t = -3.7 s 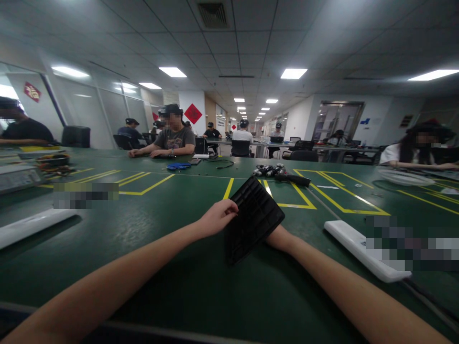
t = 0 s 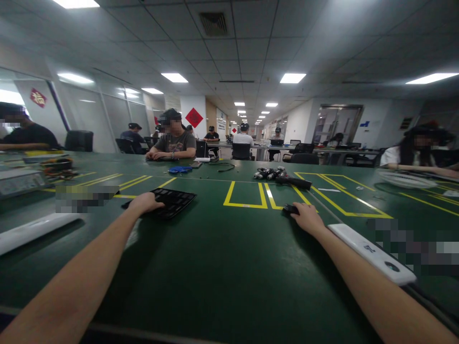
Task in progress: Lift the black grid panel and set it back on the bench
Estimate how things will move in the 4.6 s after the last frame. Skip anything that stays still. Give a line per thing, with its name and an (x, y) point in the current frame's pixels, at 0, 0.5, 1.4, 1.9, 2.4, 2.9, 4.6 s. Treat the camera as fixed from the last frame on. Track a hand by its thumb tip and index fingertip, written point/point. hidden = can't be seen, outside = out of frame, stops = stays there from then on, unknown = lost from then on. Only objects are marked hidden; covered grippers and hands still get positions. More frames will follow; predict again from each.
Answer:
black grid panel: (165, 203) (250, 217) (254, 223) (254, 223) (254, 223) (253, 225) (171, 200)
left hand: (167, 201)/(156, 204) (245, 221)/(241, 214) (238, 213)/(234, 217) (245, 213)/(239, 217) (242, 216)/(237, 220) (240, 218)/(237, 221) (174, 194)/(166, 198)
right hand: (293, 213)/(292, 205) (256, 228)/(249, 214) (250, 229)/(241, 215) stops

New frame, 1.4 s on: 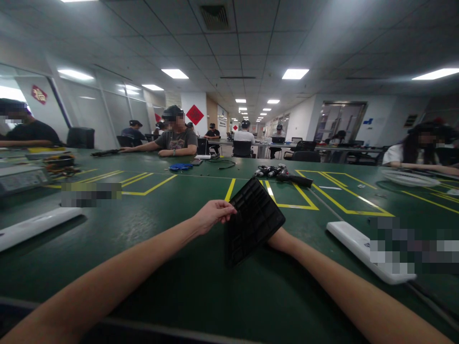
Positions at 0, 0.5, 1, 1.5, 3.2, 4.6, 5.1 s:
black grid panel: (253, 220) (254, 220) (253, 220) (252, 221) (171, 197) (166, 201) (167, 197)
left hand: (237, 210)/(234, 214) (244, 209)/(239, 214) (242, 213)/(237, 217) (239, 215)/(237, 217) (173, 191)/(165, 194) (212, 197)/(210, 199) (160, 197)/(155, 197)

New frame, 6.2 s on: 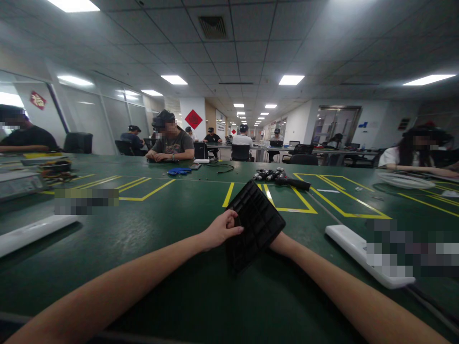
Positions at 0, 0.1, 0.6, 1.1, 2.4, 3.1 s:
black grid panel: (254, 226) (253, 226) (251, 225) (249, 225) (249, 226) (193, 193)
left hand: (244, 228)/(239, 219) (242, 229)/(239, 219) (233, 212)/(228, 218) (237, 219)/(232, 222) (235, 220)/(233, 218) (194, 196)/(185, 201)
right hand: (250, 230)/(241, 219) (249, 231)/(239, 218) (250, 230)/(241, 215) (248, 231)/(238, 219) (248, 232)/(239, 218) (281, 208)/(280, 200)

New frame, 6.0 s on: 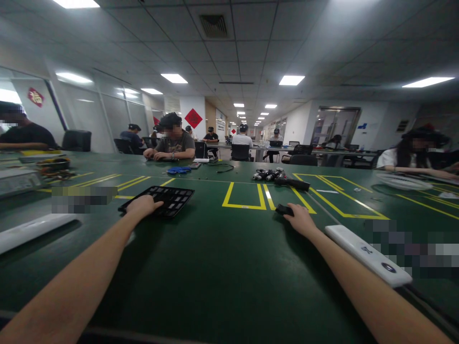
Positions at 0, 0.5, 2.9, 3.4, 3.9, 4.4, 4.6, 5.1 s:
black grid panel: (162, 202) (238, 215) (245, 230) (249, 228) (246, 226) (245, 216) (201, 191) (160, 199)
small black part with white label: (287, 211) (255, 224) hidden hidden hidden hidden (273, 205) (292, 210)
left hand: (166, 200)/(155, 205) (233, 214)/(232, 213) (235, 221)/(230, 223) (234, 223)/(233, 224) (229, 215)/(226, 215) (229, 217)/(224, 211) (196, 195)/(187, 198) (165, 195)/(159, 197)
right hand: (286, 214)/(287, 205) (249, 230)/(244, 214) (245, 232)/(233, 220) (248, 232)/(237, 219) (246, 230)/(237, 215) (249, 225)/(239, 212) (275, 212)/(272, 202) (290, 210)/(291, 203)

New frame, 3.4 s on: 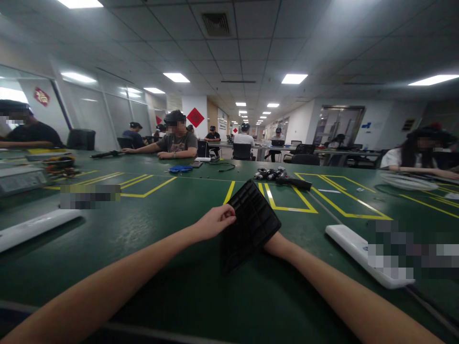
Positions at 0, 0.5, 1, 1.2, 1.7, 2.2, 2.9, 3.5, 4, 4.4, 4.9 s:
black grid panel: (249, 226) (246, 224) (245, 213) (201, 189) (161, 197) (159, 199) (159, 199) (159, 199) (165, 200) (170, 200) (245, 214)
small black part with white label: hidden hidden hidden (273, 204) (292, 208) (299, 210) (292, 210) (294, 211) (294, 211) (287, 209) hidden
left hand: (235, 221)/(234, 222) (229, 213)/(226, 213) (230, 215)/(224, 209) (196, 193)/(188, 196) (166, 193)/(160, 195) (212, 211)/(218, 211) (211, 208)/(208, 207) (194, 197)/(197, 196) unknown
right hand: (248, 230)/(237, 217) (246, 228)/(237, 213) (249, 223)/(239, 210) (276, 210)/(272, 201) (290, 209)/(291, 202) (249, 228)/(248, 218) (289, 213)/(292, 209) (290, 213)/(293, 209) (290, 213)/(291, 209) (288, 212)/(286, 204) (250, 225)/(244, 211)

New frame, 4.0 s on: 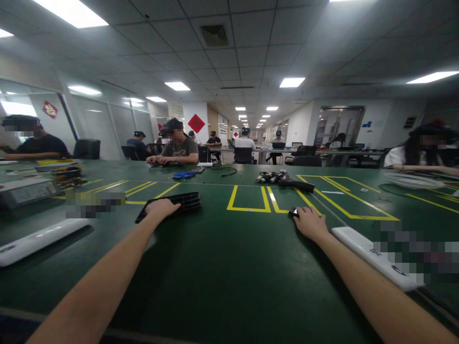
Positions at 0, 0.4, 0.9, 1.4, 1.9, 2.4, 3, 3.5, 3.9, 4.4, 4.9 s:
black grid panel: (175, 207) (180, 207) (252, 218) (262, 230) (258, 227) (261, 221) (261, 224) (261, 224) (261, 222) (258, 220) (187, 204)
right hand: (295, 216)/(296, 212) (293, 215)/(291, 207) (257, 229)/(251, 216) (256, 232)/(246, 219) (254, 231)/(246, 216) unknown

